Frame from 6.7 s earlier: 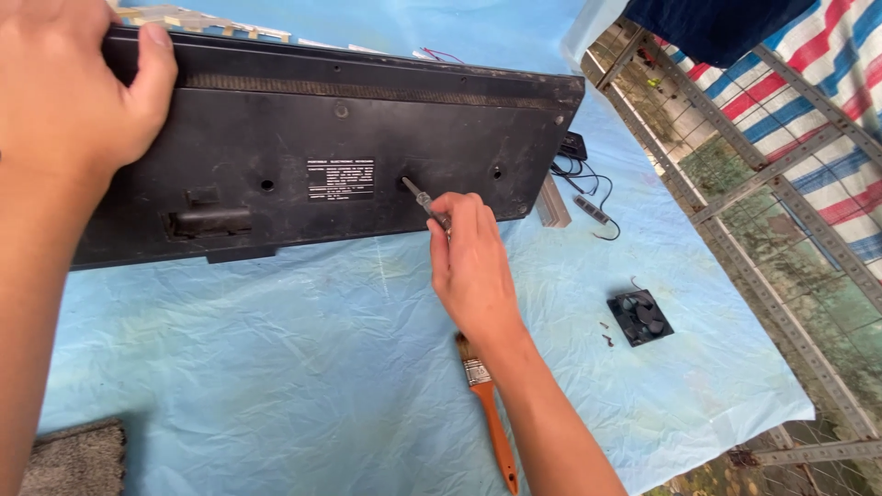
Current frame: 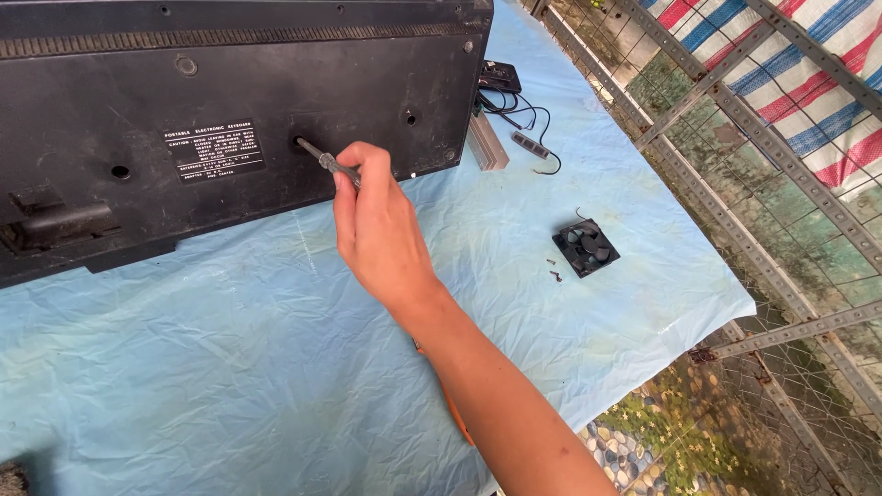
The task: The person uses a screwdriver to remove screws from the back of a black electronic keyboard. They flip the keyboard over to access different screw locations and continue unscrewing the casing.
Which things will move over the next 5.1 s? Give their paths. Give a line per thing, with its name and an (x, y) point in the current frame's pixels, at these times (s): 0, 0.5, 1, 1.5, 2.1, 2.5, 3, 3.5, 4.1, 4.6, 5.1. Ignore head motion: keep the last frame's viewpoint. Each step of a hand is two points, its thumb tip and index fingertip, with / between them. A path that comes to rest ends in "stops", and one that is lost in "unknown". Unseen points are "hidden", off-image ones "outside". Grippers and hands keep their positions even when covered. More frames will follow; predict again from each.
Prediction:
black electronic keyboard casing: hidden hidden hidden (141, 134) (117, 125) (100, 124) (73, 126) (73, 125) (70, 125) (69, 122) (52, 125)
clear-handled screwdriver: (332, 164) (322, 156) (333, 165) (324, 160) (268, 208) (133, 189) (88, 191) (122, 209) (118, 194) (113, 193) (76, 200)
right hand: (343, 182)/(345, 167) (335, 173)/(331, 162) (349, 176)/(346, 143) (337, 182)/(332, 159) (277, 224)/(283, 207) (148, 208)/(148, 184) (91, 207)/(94, 185) (129, 232)/(128, 207) (118, 217)/(129, 186) (129, 224)/(141, 210) (56, 205)/(93, 204)

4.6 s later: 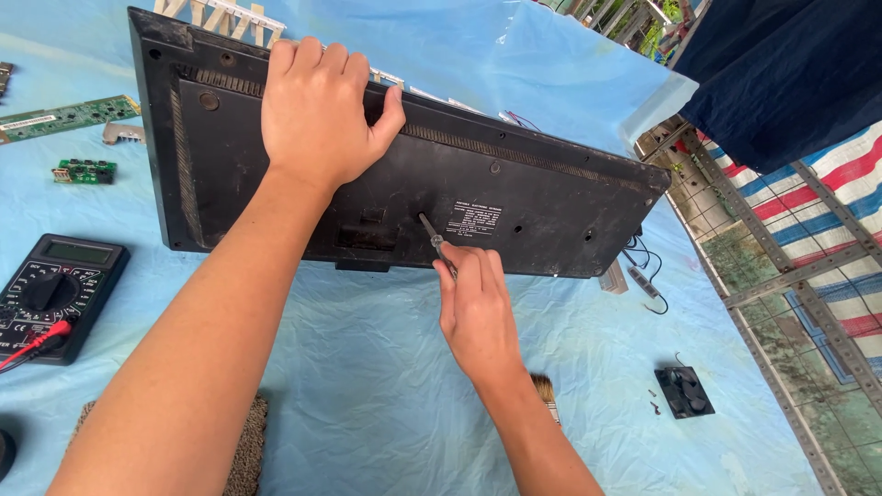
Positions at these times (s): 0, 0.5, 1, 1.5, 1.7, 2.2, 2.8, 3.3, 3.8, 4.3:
clear-handled screwdriver: (438, 244) (430, 245) (415, 208) (420, 209) (423, 213) (435, 242) stops
left hand: (398, 88)/(349, 98) (395, 86)/(348, 96) (393, 86)/(347, 92) (395, 86)/(354, 93) (397, 86)/(353, 92) (392, 84)/(345, 98) (392, 81)/(346, 98) (391, 82)/(344, 95) (391, 81)/(344, 96) (425, 115)/(343, 93)
right hand: (439, 267)/(447, 260) (422, 245)/(433, 249) (444, 231)/(428, 274) (410, 260)/(436, 281) (437, 256)/(441, 276) (431, 257)/(468, 291) (430, 256)/(466, 281) (426, 256)/(465, 271) (435, 261)/(455, 268) (443, 261)/(457, 257)

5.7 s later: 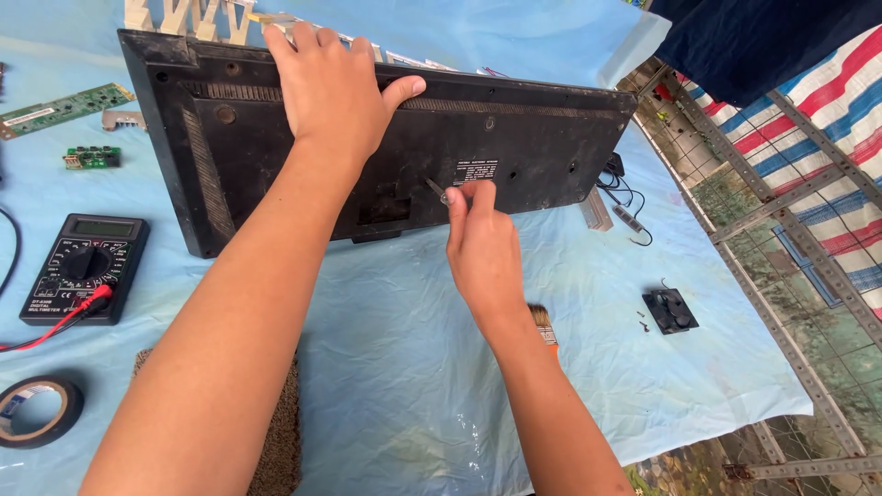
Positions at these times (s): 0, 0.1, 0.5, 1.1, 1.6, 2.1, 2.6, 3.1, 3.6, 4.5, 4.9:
black electronic keyboard casing: (422, 157) (422, 155) (424, 149) (427, 120) (419, 121) (411, 117) (405, 122) stops
clear-handled screwdriver: (442, 194) (442, 194) (442, 184) (446, 135) (440, 131) (428, 118) (419, 131) (422, 137) (430, 135) (430, 140) (424, 152)
left hand: (425, 76)/(350, 58) (424, 75)/(351, 57) (423, 68)/(350, 52) (412, 57)/(348, 65) (401, 55)/(342, 66) (399, 49)/(338, 55) stops
right hand: (453, 198)/(464, 206) (454, 200)/(461, 211) (469, 199)/(455, 211) (462, 193)/(466, 203) (459, 169)/(461, 197) (472, 150)/(458, 184) (457, 175)/(448, 196) (455, 177)/(454, 203) (458, 208)/(466, 197) (477, 208)/(460, 205) (467, 170)/(452, 210)

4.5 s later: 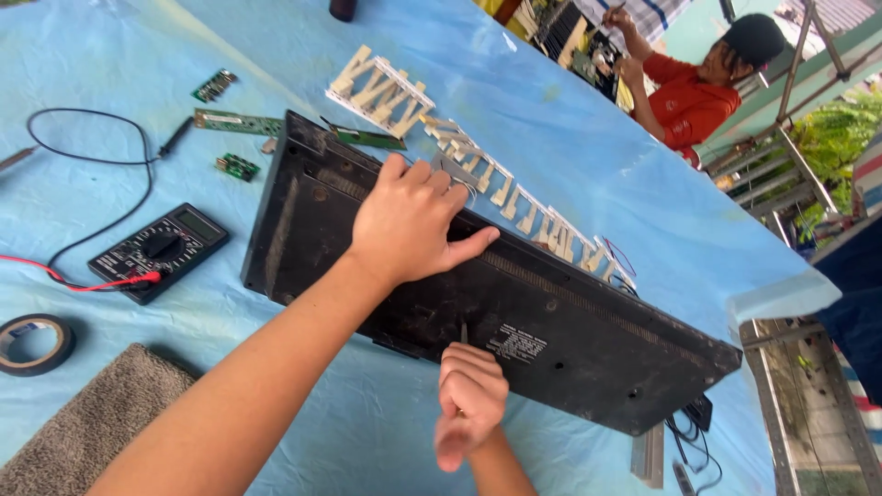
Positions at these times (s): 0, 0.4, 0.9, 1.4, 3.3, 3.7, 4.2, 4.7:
clear-handled screwdriver: (464, 336) (459, 337) (467, 337) (486, 341) (494, 355) (483, 357) stops
left hand: (496, 232)/(442, 210) (490, 229)/(439, 203) (495, 232)/(443, 210) (502, 232)/(442, 219) (493, 207)/(434, 206) (495, 209)/(448, 200) (496, 210)/(459, 191) (491, 222)/(467, 174)
right hand: (455, 452)/(462, 411) (485, 385)/(454, 408) (480, 397)/(456, 409) (494, 413)/(471, 403) (497, 371)/(504, 360) (481, 374)/(490, 363) (482, 369)/(486, 353) (499, 388)/(480, 362)

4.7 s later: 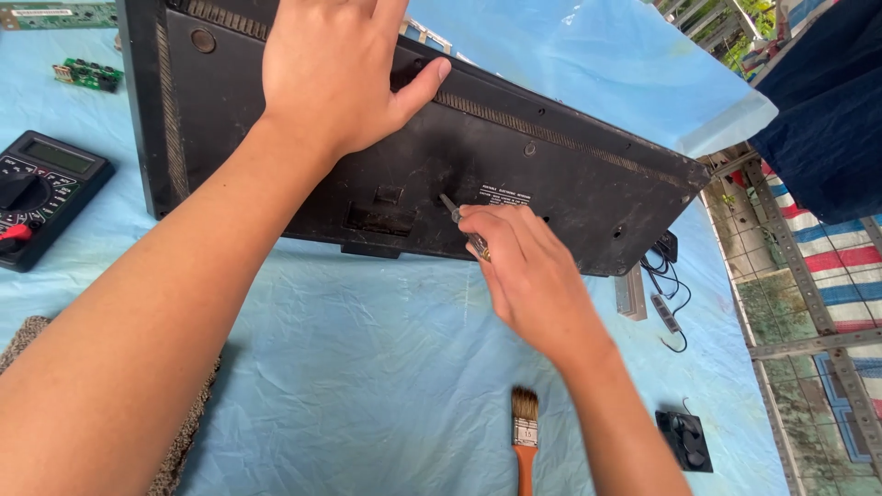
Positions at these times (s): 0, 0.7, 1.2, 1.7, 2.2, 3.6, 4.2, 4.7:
clear-handled screwdriver: (462, 223) (465, 249) (465, 247) (465, 247) (467, 238) (456, 197) hidden hidden
left hand: (443, 58)/outside (447, 61)/(377, 34) (451, 63)/(384, 30) (470, 199)/(465, 91) (481, 291)/(504, 283) (433, 228)/(447, 265) (432, 211)/(434, 229) (446, 182)/(447, 203)
right hand: (494, 255)/(468, 229) (456, 254)/(447, 233) (543, 176)/(577, 90) (496, 90)/(527, 116) (495, 99)/(524, 110) (490, 84)/(533, 118) (484, 69)/(520, 105) (478, 69)/(519, 104)

